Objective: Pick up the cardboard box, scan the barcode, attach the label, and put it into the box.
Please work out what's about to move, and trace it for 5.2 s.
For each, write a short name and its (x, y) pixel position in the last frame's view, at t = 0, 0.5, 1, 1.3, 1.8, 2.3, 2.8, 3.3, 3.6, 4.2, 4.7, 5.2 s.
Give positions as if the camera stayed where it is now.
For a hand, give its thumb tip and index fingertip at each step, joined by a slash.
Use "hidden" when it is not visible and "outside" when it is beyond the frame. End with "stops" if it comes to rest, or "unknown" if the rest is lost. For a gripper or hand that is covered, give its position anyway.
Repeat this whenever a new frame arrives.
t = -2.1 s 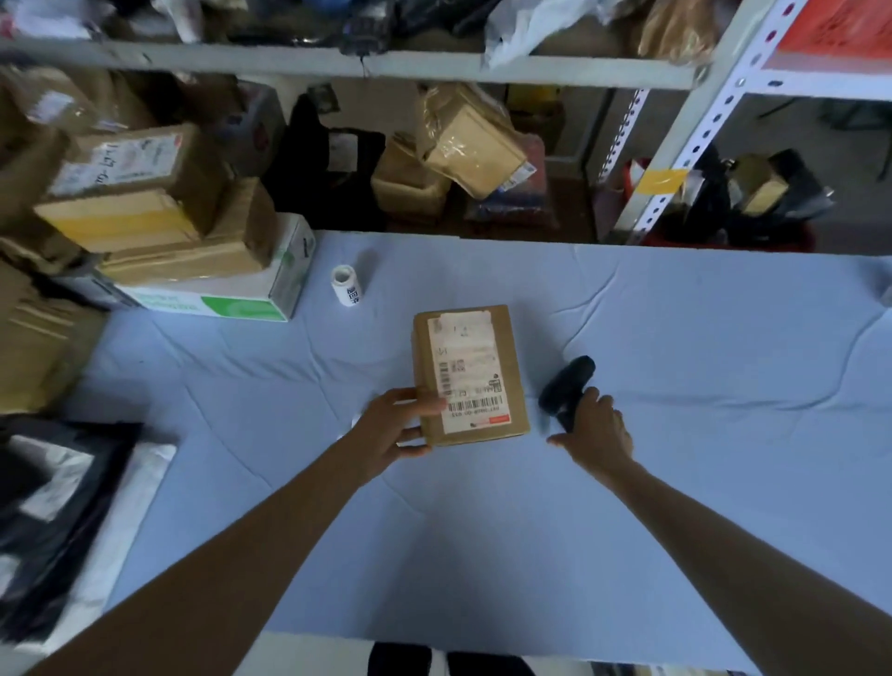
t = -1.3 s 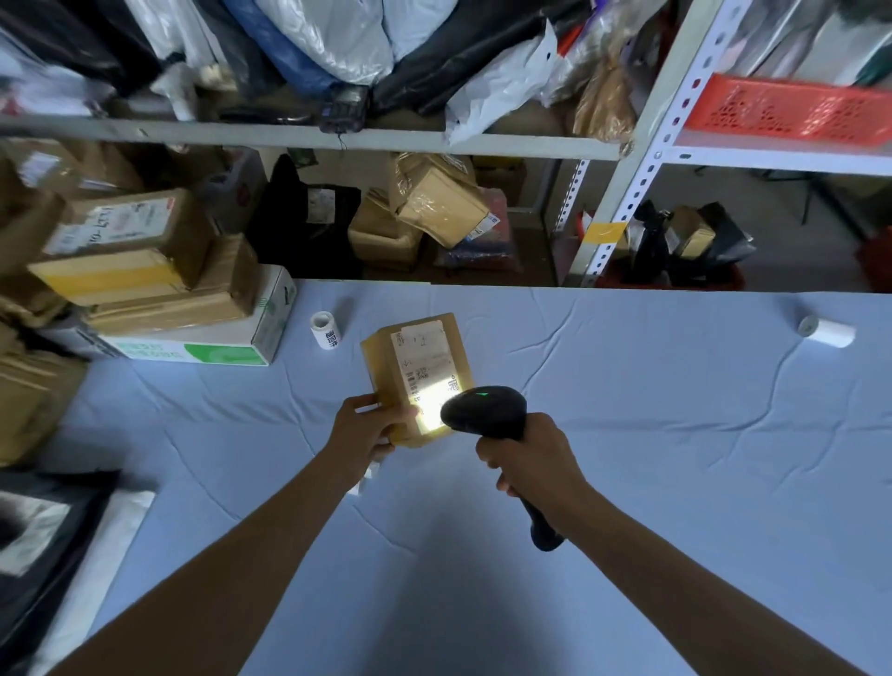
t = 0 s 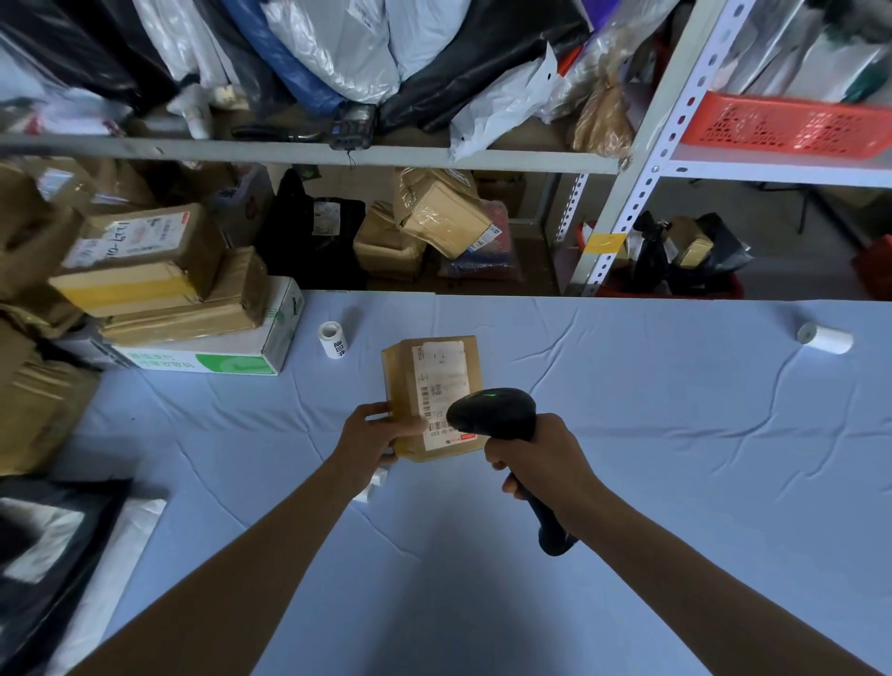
small cardboard box with white shipping label: (433, 396) (457, 420) (458, 445) (456, 460) stops
black handheld barcode scanner: (514, 446) (554, 441) (533, 437) (532, 440) (531, 445) (527, 513) stops
white label backing strip: (372, 485) (372, 485) (372, 485) (372, 485) (367, 468) (395, 397) (397, 421) (381, 444) (375, 457) (378, 454) (371, 457) (357, 496)
white sticker with black characters: hidden hidden hidden hidden hidden hidden (419, 392) hidden hidden hidden (416, 413) (449, 398)
left hand: (426, 422)/(413, 408) (440, 428)/(429, 435) (432, 445)/(422, 466) (397, 433)/(387, 426) (378, 480)/(337, 464) (423, 427)/(401, 365) (413, 395)/(402, 387) (409, 387)/(390, 374) (402, 400)/(379, 400) (397, 412)/(372, 413) (381, 424)/(364, 428) (372, 475)/(359, 468)
right hand: (492, 452)/(490, 453) (535, 453)/(542, 449) (531, 483)/(555, 451) (526, 485)/(553, 451) (535, 494)/(566, 451) (407, 388)/(410, 385) (405, 415)/(431, 380) (416, 383)/(410, 382) (400, 399)/(404, 387) (401, 395)/(394, 403) (414, 393)/(412, 409) (460, 391)/(461, 409)

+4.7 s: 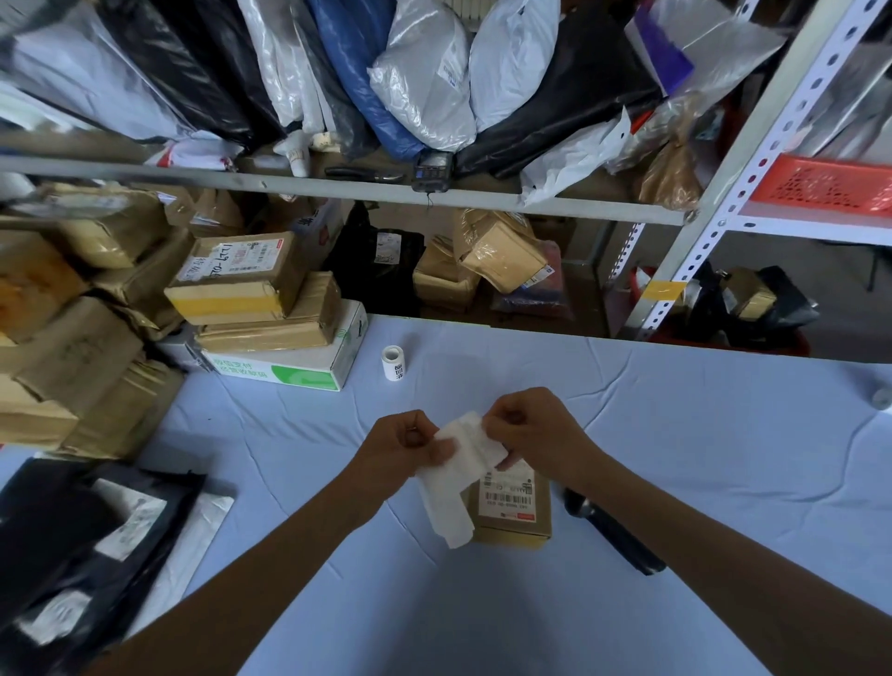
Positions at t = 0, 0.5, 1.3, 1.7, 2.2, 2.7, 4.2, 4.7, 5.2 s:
small cardboard box with white shipping label: (510, 499) (510, 499) (510, 499) (510, 499) (505, 473) (525, 413) outside outside outside
white label backing strip: (452, 478) (417, 518) (363, 500) stops
white sticker with black characters: (486, 440) (509, 430) (493, 438) (509, 471) (505, 488) (524, 433) outside outside outside
left hand: (452, 448)/(438, 450) (429, 497)/(416, 489) (487, 420)/(490, 422) (497, 470)/(494, 452) (498, 486)/(462, 452) (513, 429)/(486, 404) outside outside outside
right hand: (485, 422)/(484, 436) (521, 424)/(522, 442) (488, 449)/(492, 436) (528, 472)/(537, 459) (516, 485)/(533, 461) (537, 429)/(562, 409) outside outside outside

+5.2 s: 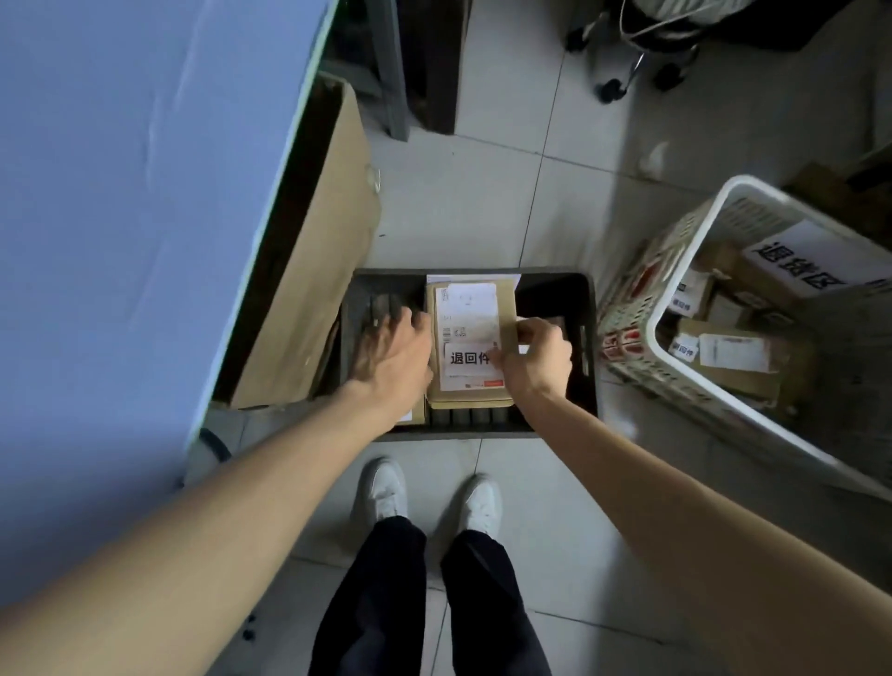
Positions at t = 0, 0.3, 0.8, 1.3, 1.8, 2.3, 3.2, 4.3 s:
small cardboard box with white shipping label: (472, 343) (459, 348) (463, 374) (458, 611) hidden hidden hidden hidden
left hand: (423, 358)/(415, 317) (417, 369)/(408, 337) (408, 368)/(396, 339) outside unknown
right hand: (493, 352)/(506, 330) (478, 358)/(488, 335) (460, 356)/(480, 329) (103, 271)/outside unknown

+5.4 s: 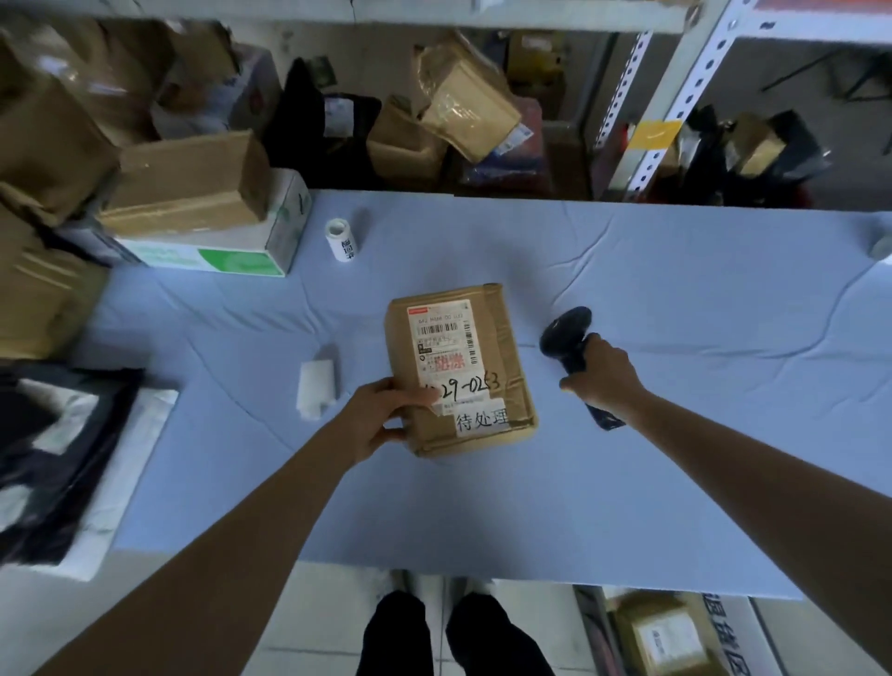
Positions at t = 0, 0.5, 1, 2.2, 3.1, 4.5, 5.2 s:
black handheld barcode scanner: (577, 360) (504, 339) (493, 344) (565, 349) (556, 345) stops
white label backing strip: (316, 387) (316, 387) (316, 387) (324, 389) (425, 308) (425, 311) (454, 232)
cardboard box with yellow tape and handwritten numbers: (460, 369) (456, 346) (449, 347) (472, 394) stops
left hand: (442, 405)/(435, 387) (444, 370)/(434, 356) (439, 368)/(433, 355) (338, 434)/(323, 356) (413, 271)/(412, 279) (371, 276)/(389, 291) (349, 253)/(318, 216)
right hand: (566, 383)/(580, 356) (483, 341)/(478, 341) (467, 342)/(466, 341) (554, 387)/(577, 360) (417, 298)/(436, 300) (457, 324)/(449, 308) (461, 232)/(468, 243)

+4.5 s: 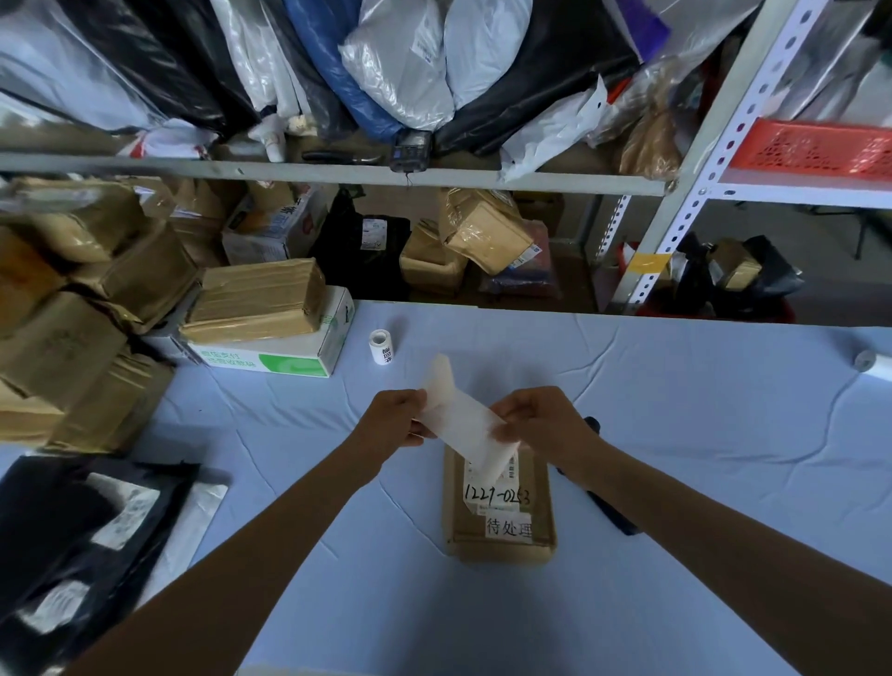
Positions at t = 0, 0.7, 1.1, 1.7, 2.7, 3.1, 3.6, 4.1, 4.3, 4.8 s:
white label backing strip: (464, 421) (481, 342) stops
roll of white printed labels: (381, 347) (379, 340) (384, 349) (429, 410) (431, 422) (412, 441) (399, 448) (406, 483) stops
white sticker with black characters: hidden hidden hidden hidden (454, 420) (448, 436) (416, 438) (424, 473) (418, 469) (419, 476)
left hand: (422, 393)/(436, 405) (389, 360)/(363, 327) (398, 363)/(384, 345) (452, 428)/(428, 409) (433, 431)/(439, 405) (436, 464)/(425, 420) (411, 414)/(415, 422) (432, 447)/(424, 456) (425, 445)/(419, 456) (431, 451)/(424, 456)
right hand: (497, 438)/(489, 423) (490, 346)/(496, 356) (478, 378)/(477, 383) (432, 409)/(459, 425) (417, 466)/(446, 402) (428, 435)/(442, 416) (427, 414)/(424, 423) (434, 438)/(441, 465) (428, 436)/(435, 466) (421, 436)/(434, 455)

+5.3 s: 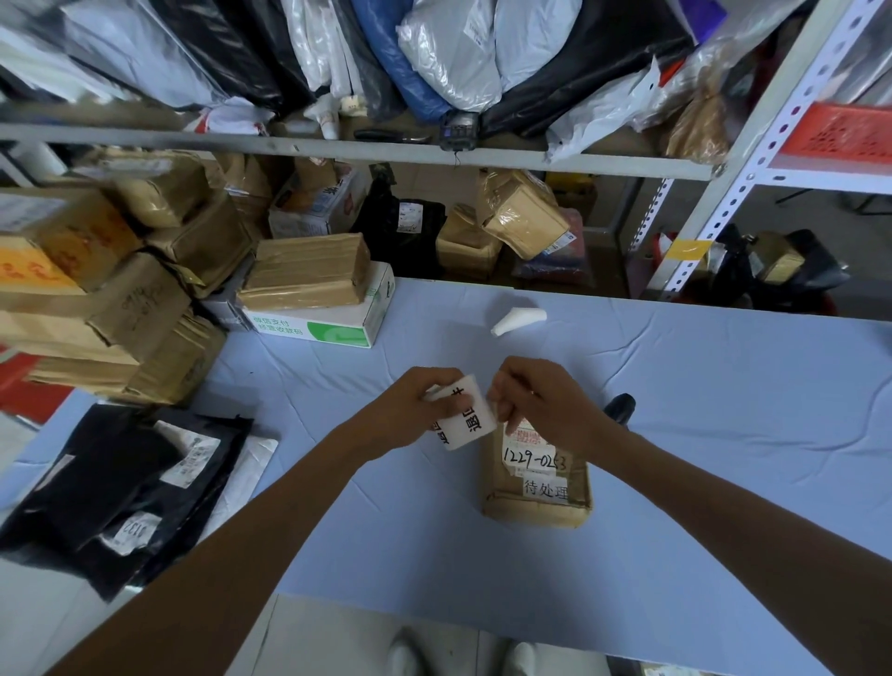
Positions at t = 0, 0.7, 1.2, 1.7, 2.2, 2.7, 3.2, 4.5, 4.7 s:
roll of white printed labels: (461, 414) (467, 423) (474, 422) (478, 421) (487, 422) (488, 417) (476, 406) (446, 437) (446, 437)
white sticker with black characters: (468, 410) (477, 419) (482, 416) (488, 416) (497, 415) (495, 401) (533, 362) (545, 425) (557, 437)
left hand: (469, 394)/(472, 399) (479, 410)/(483, 402) (482, 406)/(486, 396) (499, 405)/(495, 404) (500, 408)/(506, 402) (508, 405)/(518, 400) (481, 409)/(455, 393) (542, 417)/(545, 413) (557, 441)/(555, 425)
right hand: (503, 376)/(499, 400) (486, 380)/(487, 391) (488, 388)/(493, 389) (485, 394)/(497, 387) (494, 383)/(497, 383) (504, 383)/(505, 385) (555, 343)/(548, 351) (588, 412)/(581, 412) (569, 440)/(568, 429)

